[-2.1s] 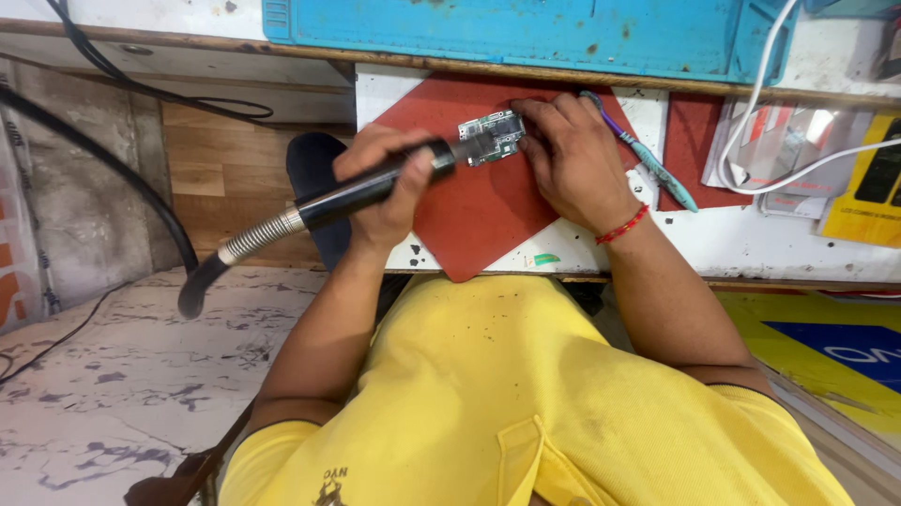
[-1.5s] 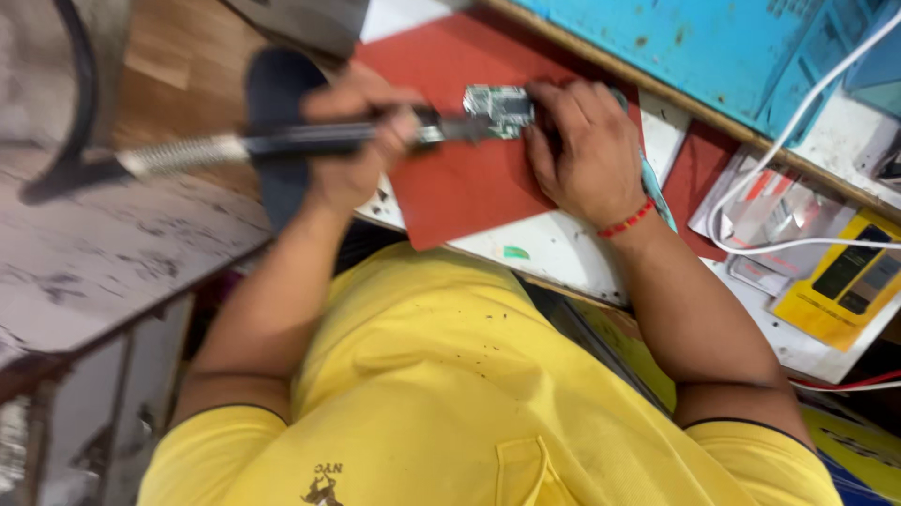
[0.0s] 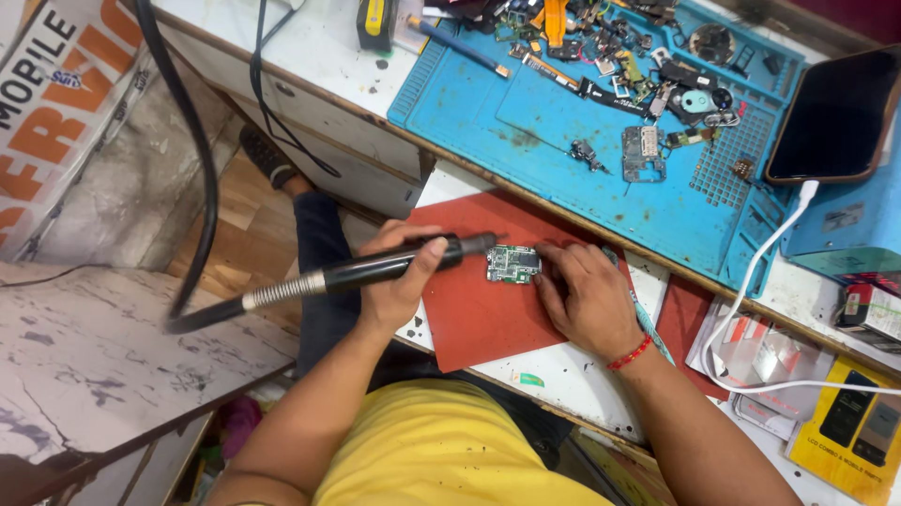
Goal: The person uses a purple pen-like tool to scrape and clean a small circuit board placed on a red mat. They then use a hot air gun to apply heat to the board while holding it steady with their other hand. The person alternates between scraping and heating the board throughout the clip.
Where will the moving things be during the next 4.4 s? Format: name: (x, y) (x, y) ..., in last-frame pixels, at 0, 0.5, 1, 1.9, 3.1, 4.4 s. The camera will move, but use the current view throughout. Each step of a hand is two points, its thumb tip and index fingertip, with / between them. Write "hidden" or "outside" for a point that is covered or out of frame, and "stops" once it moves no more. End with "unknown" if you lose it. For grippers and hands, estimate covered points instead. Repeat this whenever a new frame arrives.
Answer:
left hand: (447, 254)/(442, 239) (439, 251)/(440, 239) (446, 254)/(446, 238) (456, 260)/(450, 238) (458, 271)/(454, 243) (456, 258)/(447, 234)

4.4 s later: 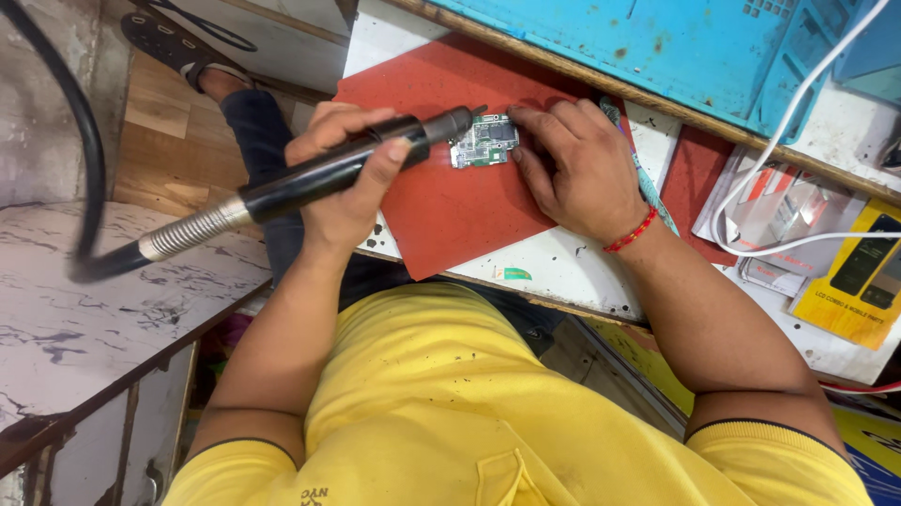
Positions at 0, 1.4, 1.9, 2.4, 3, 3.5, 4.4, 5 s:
black hot air gun: (331, 171) (307, 170) (311, 174) (308, 175) (351, 196) (350, 189) (347, 181) (343, 168)
left hand: (415, 159)/(399, 126) (385, 139)/(373, 119) (389, 145)/(379, 119) (385, 143)/(375, 121) (428, 181)/(416, 143) (434, 176)/(416, 136) (425, 159)/(409, 125) (426, 160)/(410, 126)

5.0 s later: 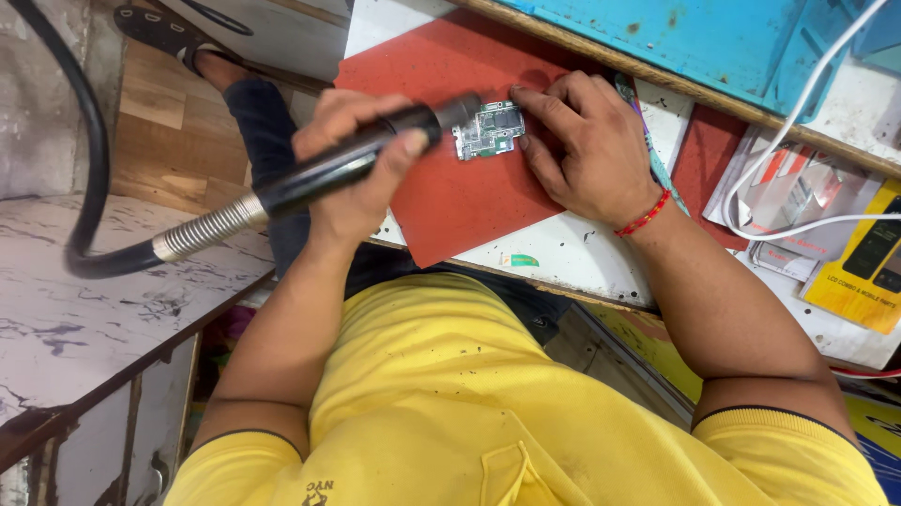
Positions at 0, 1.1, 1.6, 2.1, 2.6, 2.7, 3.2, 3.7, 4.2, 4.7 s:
black hot air gun: (341, 163) (344, 177) (344, 168) (341, 169) (338, 170) (353, 184) (334, 167) (336, 173) (323, 170) (333, 177)
left hand: (426, 154)/(409, 119) (429, 160)/(411, 121) (427, 159)/(411, 124) (429, 160)/(411, 121) (423, 157)/(408, 121) (435, 174)/(419, 133) (414, 150)/(404, 116) (418, 157)/(407, 123) (401, 162)/(407, 132) (409, 157)/(402, 126)

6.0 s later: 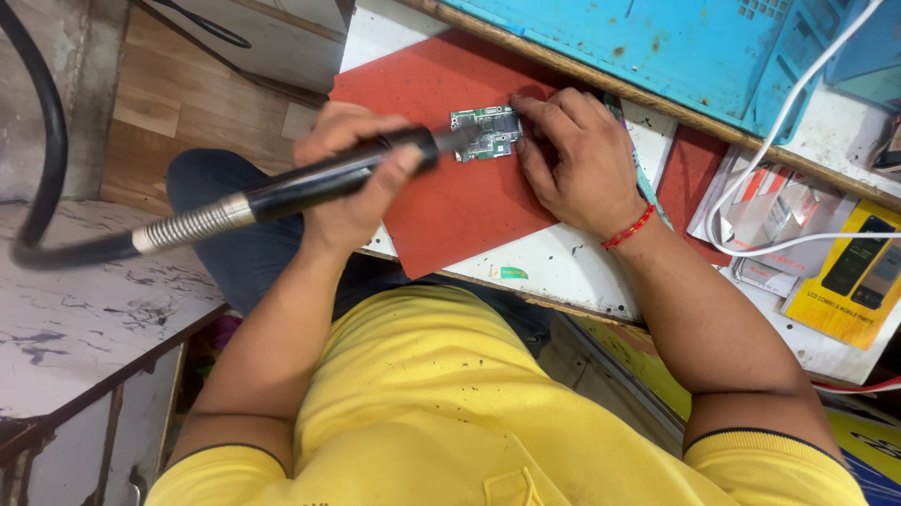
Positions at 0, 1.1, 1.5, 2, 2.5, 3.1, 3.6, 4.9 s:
black hot air gun: (335, 176) (334, 168) (337, 176) (338, 176) (341, 162) (341, 164) (340, 171) (308, 156)
left hand: (416, 162)/(406, 133) (417, 151)/(405, 124) (423, 170)/(415, 138) (418, 161)/(414, 133) (419, 148)/(410, 123) (413, 153)/(400, 125) (409, 156)/(402, 126) (387, 142)/(382, 122)

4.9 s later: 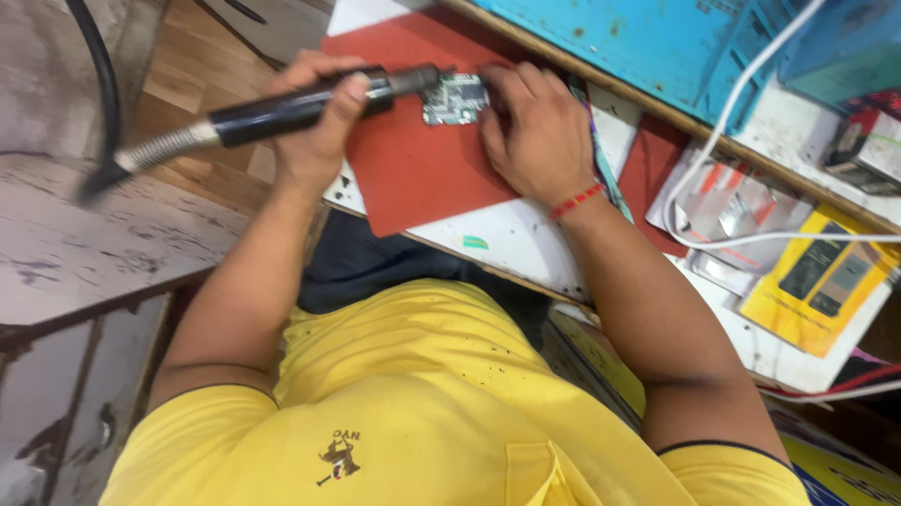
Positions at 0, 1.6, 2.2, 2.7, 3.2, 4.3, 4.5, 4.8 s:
black hot air gun: (296, 110) (346, 191) hidden hidden hidden hidden hidden hidden
purple and teal toothbrush: (600, 157) (600, 157) (600, 157) (600, 157) (600, 157) (478, 146) (480, 150) (490, 141)
left hand: (368, 101)/(367, 85) (415, 192)/(398, 120) unknown
right hand: (487, 116)/(483, 77) (422, 160)/(413, 110) (538, 130)/(628, 67) (538, 126)/(605, 64) (626, 142)/(633, 124) (504, 190)/(472, 126) (510, 176)/(483, 121) (503, 170)/(488, 115)

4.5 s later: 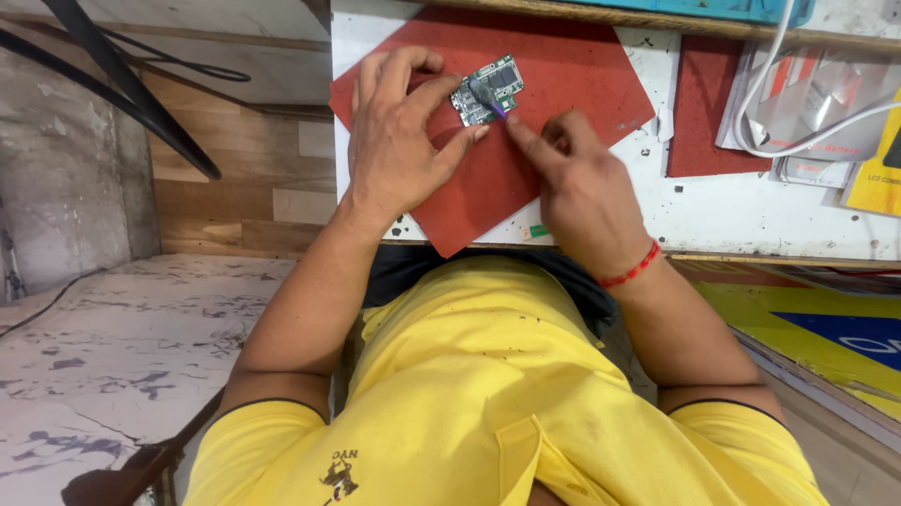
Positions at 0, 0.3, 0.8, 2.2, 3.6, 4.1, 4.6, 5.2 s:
small green circuit board: (487, 91) (487, 89) (490, 93) (494, 80) (503, 79) (507, 79) (508, 96) (518, 82)
purple and teal toothbrush: (524, 138) (529, 123) (552, 98) (562, 75) (547, 128) (549, 127) (548, 151) (549, 132)
left hand: (480, 134)/(457, 85) (479, 132)/(454, 82) (483, 133)/(456, 86) (482, 126)/(455, 63) (487, 125)/(462, 77) (487, 128)/(462, 73) (489, 136)/(465, 52) (496, 131)/(471, 80)
right hand: (561, 153)/(518, 106) (550, 149)/(521, 99) (562, 152)/(525, 102) (568, 148)/(531, 91) (571, 152)/(523, 104) (578, 148)/(534, 106) (564, 167)/(522, 105) (580, 154)/(545, 95)

